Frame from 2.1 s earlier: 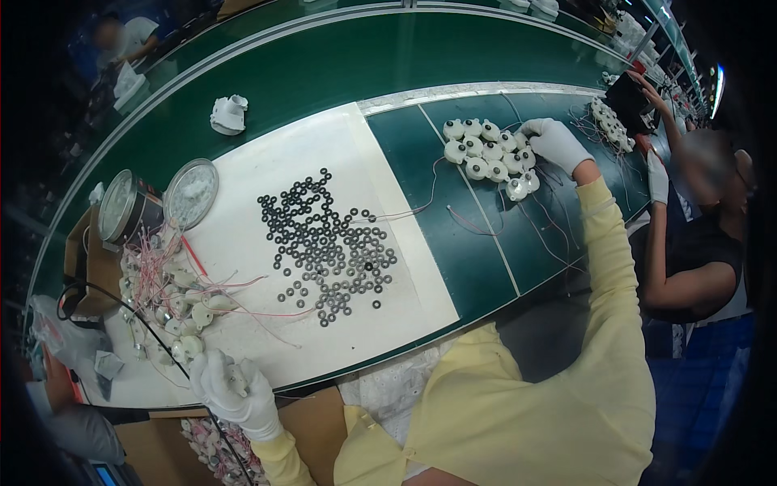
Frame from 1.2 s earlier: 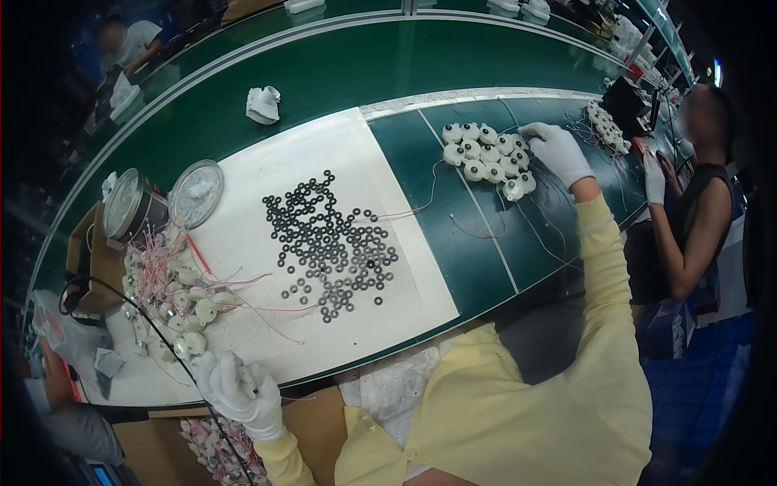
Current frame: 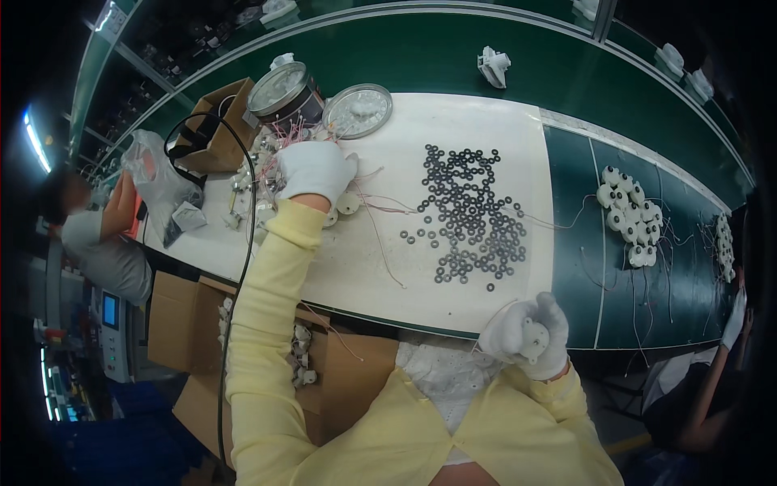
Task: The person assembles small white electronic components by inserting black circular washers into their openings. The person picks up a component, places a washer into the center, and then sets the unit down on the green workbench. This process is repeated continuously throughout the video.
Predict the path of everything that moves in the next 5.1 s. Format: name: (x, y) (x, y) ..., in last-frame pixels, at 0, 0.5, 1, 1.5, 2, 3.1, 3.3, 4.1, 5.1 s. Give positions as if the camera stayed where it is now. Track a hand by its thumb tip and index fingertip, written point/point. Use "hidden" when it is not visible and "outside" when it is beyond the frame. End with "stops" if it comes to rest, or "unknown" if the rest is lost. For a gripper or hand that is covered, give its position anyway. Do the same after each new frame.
white round motor component with wires: (533, 339) (522, 358) (513, 374) (509, 385) (509, 390) (504, 397) (535, 375) (547, 375) (616, 357)
pile of black washers: (471, 216) (471, 216) (471, 216) (471, 216) (471, 216) (473, 211) (477, 202) (473, 196) (465, 214)
left hand: (350, 157)/(326, 167) (339, 158)/(323, 160) (315, 122)/(308, 123) (342, 121)/(329, 106) (346, 199)/(340, 191) (469, 259)/(458, 208) (492, 255)/(498, 206) (571, 253)/(559, 244) (511, 217)/(509, 208)
right hand: (553, 290)/(509, 354) (520, 325)/(487, 368) (504, 357)/(477, 387) (495, 368)/(476, 395) (493, 373)/(478, 398) (491, 374)/(474, 396) (521, 351)/(498, 386) (540, 346)/(508, 382) (629, 343)/(590, 382)

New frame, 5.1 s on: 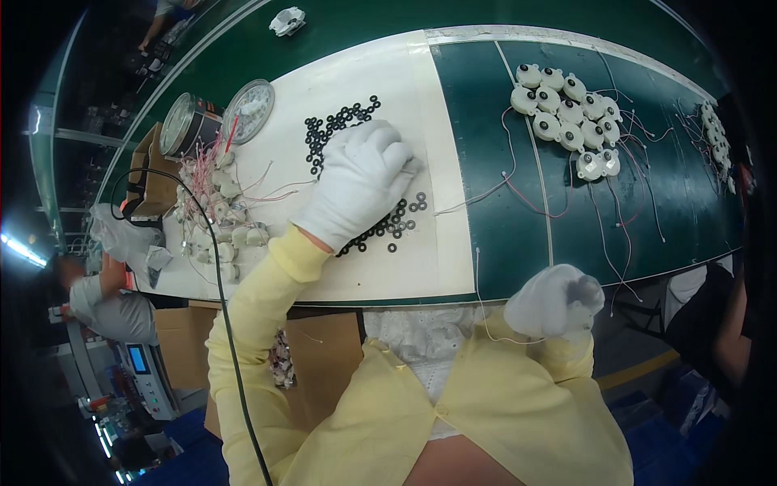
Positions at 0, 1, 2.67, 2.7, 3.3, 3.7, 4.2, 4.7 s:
white round motor component with wires: (580, 304) (581, 300) (570, 309) (565, 307) (706, 367) (451, 261) (429, 239) (399, 237)
pile of black washers: (358, 176) (346, 157) (354, 182) stops
left hand: (412, 161)/(402, 154) (421, 216)/(427, 189) (329, 270)/(301, 230) (334, 279)/(301, 239) (339, 277)/(306, 236) (273, 237)/(260, 217) (296, 243)/(286, 222) (300, 246)/(290, 222)
right hand: (595, 284)/(551, 336) (593, 272)/(554, 329) (611, 284)/(561, 279) (600, 296)/(562, 272) (694, 365)/(706, 339) (450, 272)/(453, 247) (425, 253)/(426, 221) (415, 247)/(385, 226)

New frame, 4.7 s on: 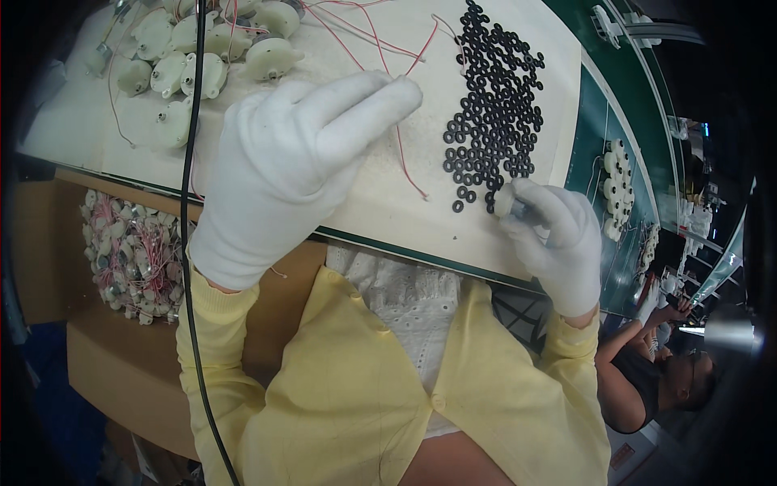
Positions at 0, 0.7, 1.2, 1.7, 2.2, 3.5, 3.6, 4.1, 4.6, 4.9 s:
white round motor component with wires: (507, 202) (515, 229) (535, 226) (553, 244) (601, 219) (608, 215) stops
white round motor component with wires: hidden hidden (369, 126) (364, 122) (380, 143) (562, 279) (546, 258) (530, 226) (524, 210) (523, 194)
white round motor component with wires: hidden hidden hidden hidden hidden (275, 17) (279, 15) (306, 87) (314, 98) (313, 99)
left hand: (354, 132)/(392, 91) (351, 139)/(387, 79) (345, 137)/(374, 76) (335, 136)/(356, 72) (345, 151)/(353, 85) (309, 74)/(325, 28) (294, 67)/(311, 17) (302, 97)/(325, 47) (316, 102)/(322, 42) (320, 103)/(326, 46)
right hand: (508, 218)/(516, 188) (516, 248)/(524, 220) (547, 228)/(552, 217) (536, 240)/(565, 221) (592, 217)/(619, 206) (578, 258)/(549, 238) (556, 242)/(537, 224) (529, 224)/(523, 197) (522, 215)/(522, 185) (520, 210)/(524, 182)

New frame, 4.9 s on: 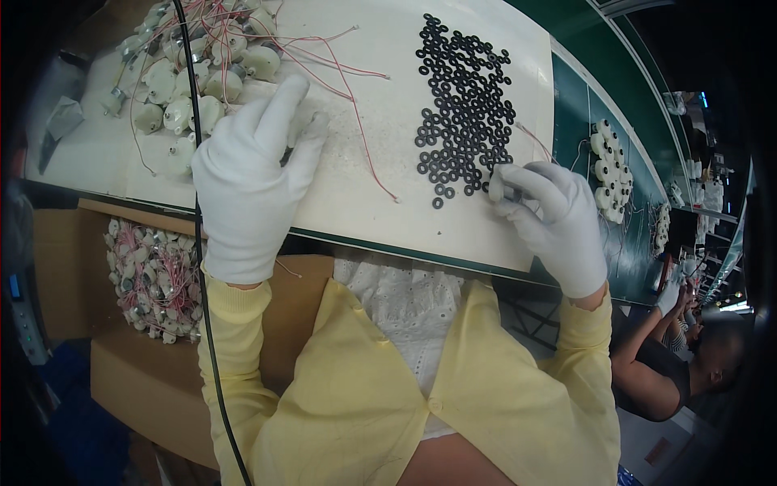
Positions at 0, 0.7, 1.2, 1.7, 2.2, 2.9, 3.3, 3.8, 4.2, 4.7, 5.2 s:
white round motor component with wires: (501, 185) (515, 225) (513, 212) (542, 224) (555, 238) (597, 222) stops
white round motor component with wires: (300, 126) (300, 125) (293, 119) (279, 125) (281, 127) (240, 147) (408, 248) (527, 253) (531, 214) (530, 193) (523, 201)
white round motor component with wires: hidden hidden hidden hidden hidden hidden hidden (252, 56) (282, 88) (299, 122) (262, 126)
left hand: (307, 129)/(304, 80) (303, 130)/(298, 81) (302, 122)/(297, 79) (287, 129)/(289, 79) (289, 128)/(290, 74) (261, 143)/(234, 81) (445, 268)/(441, 141) (278, 75)/(276, 38) (286, 85)/(279, 64) (300, 131)/(299, 86) (261, 129)/(265, 84)
right hand: (506, 203)/(503, 174) (536, 233)/(526, 220) (519, 227)/(514, 199) (559, 227)/(558, 216) (546, 236)/(563, 230) (573, 237)/(591, 218) (384, 299)/(379, 220) (529, 258)/(521, 224) (527, 226)/(538, 204) (528, 199)/(522, 171) (531, 199)/(519, 176)

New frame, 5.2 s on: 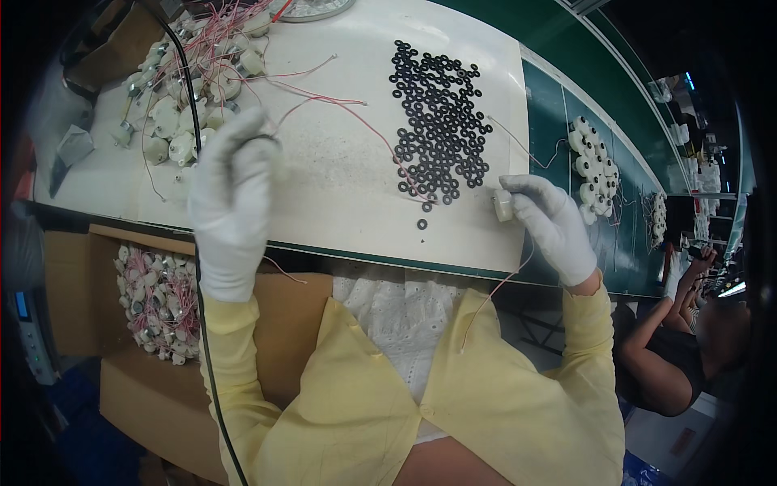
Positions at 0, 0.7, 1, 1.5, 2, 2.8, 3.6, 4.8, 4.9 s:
white round motor component with wires: (504, 205) (486, 220) (446, 227) (474, 234) (476, 234) (525, 215) (587, 199) hidden hidden
white round motor component with wires: (257, 154) (304, 202) (308, 200) (309, 199) (304, 199) (291, 194) (286, 194) (528, 264) (551, 269)
left hand: (257, 157)/(258, 118) (301, 196)/(308, 191) (310, 195)/(309, 190) (303, 201)/(309, 191) (299, 192)/(307, 184) (289, 185)/(296, 181) (286, 185)/(293, 178) (348, 228)/(370, 196) (313, 254)/(326, 232)
right hand: (513, 202)/(500, 183) (494, 225)/(485, 199) (455, 241)/(447, 212) (487, 246)/(477, 227) (488, 241)/(484, 229) (525, 226)/(519, 213) (566, 197)/(573, 189) (530, 193)/(508, 260) (561, 207)/(536, 265)

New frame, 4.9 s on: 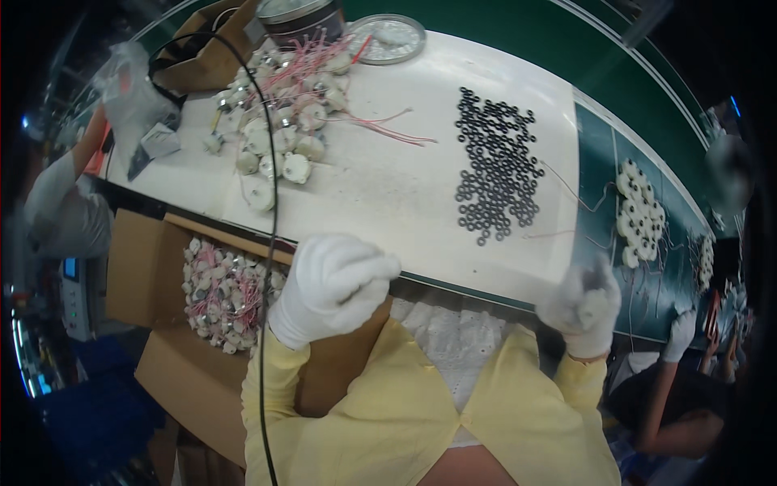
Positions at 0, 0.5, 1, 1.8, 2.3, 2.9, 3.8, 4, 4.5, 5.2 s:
white round motor component with wires: (589, 306) (599, 290) (588, 300) (581, 307) (577, 299) (543, 255) (519, 233) (526, 247) (528, 266) (564, 274)
white round motor component with wires: hidden hidden hidden hidden hidden (395, 205) (422, 211) (420, 211) (418, 212) (407, 208)
left hand: (378, 271)/(392, 252) (320, 244)/(316, 247) (293, 205)/(274, 175) (294, 155)/(257, 118) (365, 197)/(353, 145) (392, 205)/(407, 177) (413, 232)/(426, 175) (411, 232)/(425, 174) (411, 232)/(424, 174) (395, 222)/(414, 171)
right hand: (603, 248)/(575, 302) (610, 245)/(590, 287) (602, 252)/(570, 297) (596, 263)/(554, 300) (571, 280)/(566, 279) (541, 252)/(538, 239) (527, 241)/(519, 224) (533, 259)/(524, 242) (536, 275)/(529, 258) (580, 273)/(585, 264)

